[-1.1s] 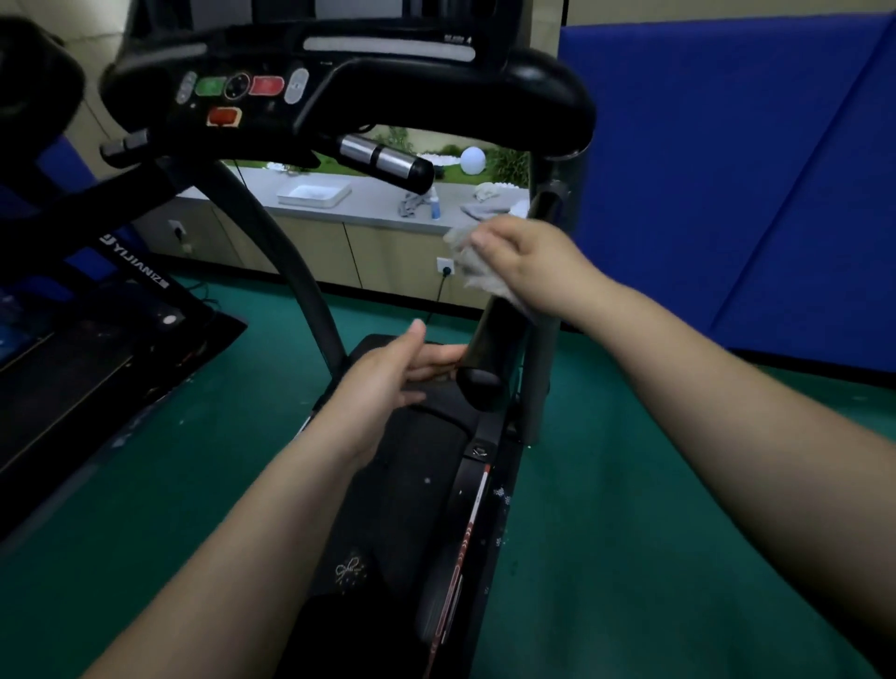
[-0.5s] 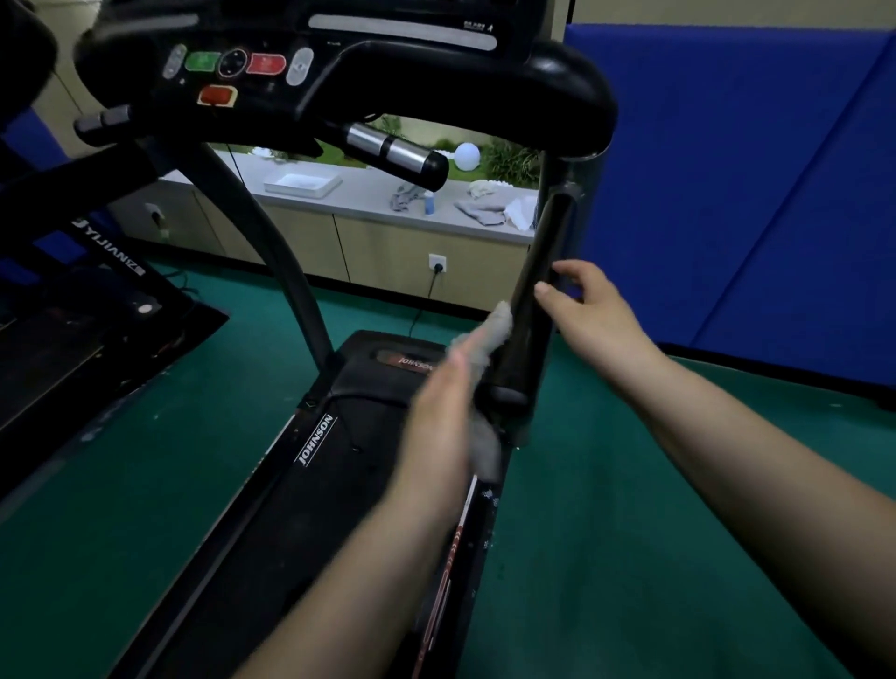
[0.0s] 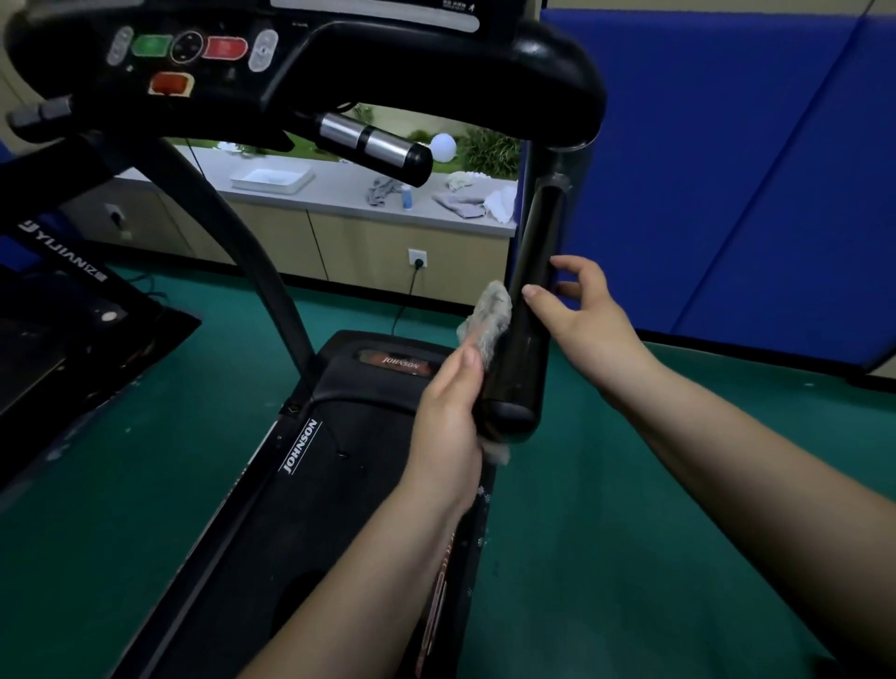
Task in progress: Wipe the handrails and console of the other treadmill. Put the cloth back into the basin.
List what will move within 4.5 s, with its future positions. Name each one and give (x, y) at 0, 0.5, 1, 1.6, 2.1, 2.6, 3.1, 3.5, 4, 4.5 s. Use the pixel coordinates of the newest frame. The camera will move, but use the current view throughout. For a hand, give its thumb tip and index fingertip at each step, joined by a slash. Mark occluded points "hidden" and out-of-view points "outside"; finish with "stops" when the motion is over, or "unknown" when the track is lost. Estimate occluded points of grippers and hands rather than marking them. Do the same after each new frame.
small grey cleaning cloth: (486, 325) (522, 307) (492, 309) (409, 120) (300, 112) (388, 327) (348, 607) outside hidden hidden
left hand: (480, 346)/(502, 322) (520, 326)/(540, 308) (480, 328)/(516, 306) (408, 139)/(412, 138) (344, 125)/(311, 100) (388, 288)/(384, 276) (371, 634)/(356, 593) outside unknown
right hand: (526, 282)/(549, 256) (528, 277)/(550, 254) (519, 266)/(551, 238) (514, 266)/(548, 232) (513, 265)/(547, 231) (561, 317)/(561, 299) (544, 560)/(540, 537) outside outside unknown

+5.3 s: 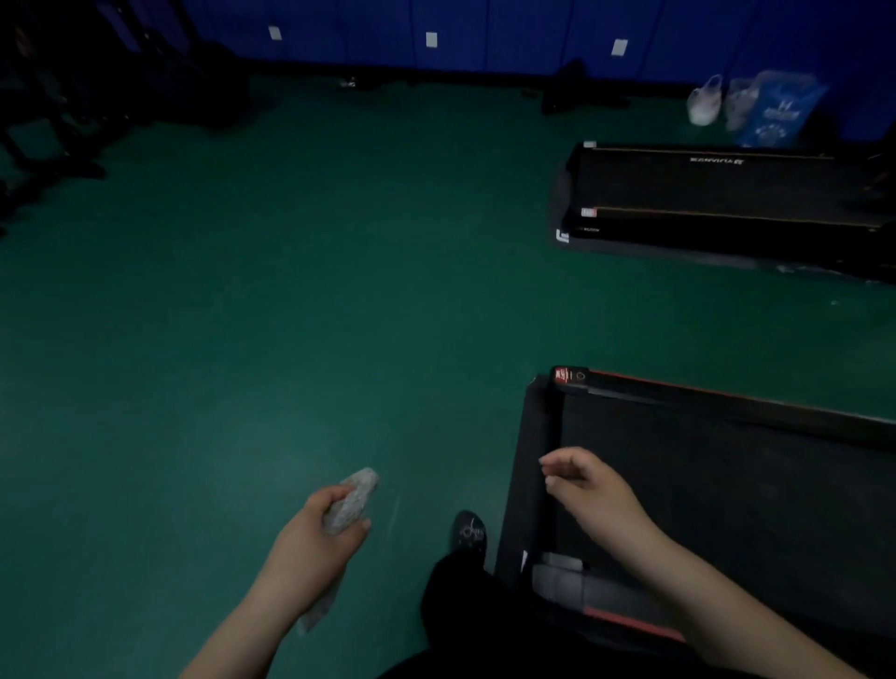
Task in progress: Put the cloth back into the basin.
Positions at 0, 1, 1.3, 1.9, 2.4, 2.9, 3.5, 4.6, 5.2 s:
small grey cleaning cloth: (349, 504) (407, 160) (485, 143) (642, 101) (784, 83) outside outside outside outside
left hand: (367, 524)/(357, 493) (410, 170)/(413, 161) (484, 153)/(489, 144) (639, 109)/(646, 103) (776, 88)/(788, 86) outside outside outside outside
right hand: (546, 480)/(539, 468) (515, 201)/(515, 190) (577, 190)/(578, 184) (709, 154)/(713, 148) (837, 131)/(846, 123) outside outside outside outside

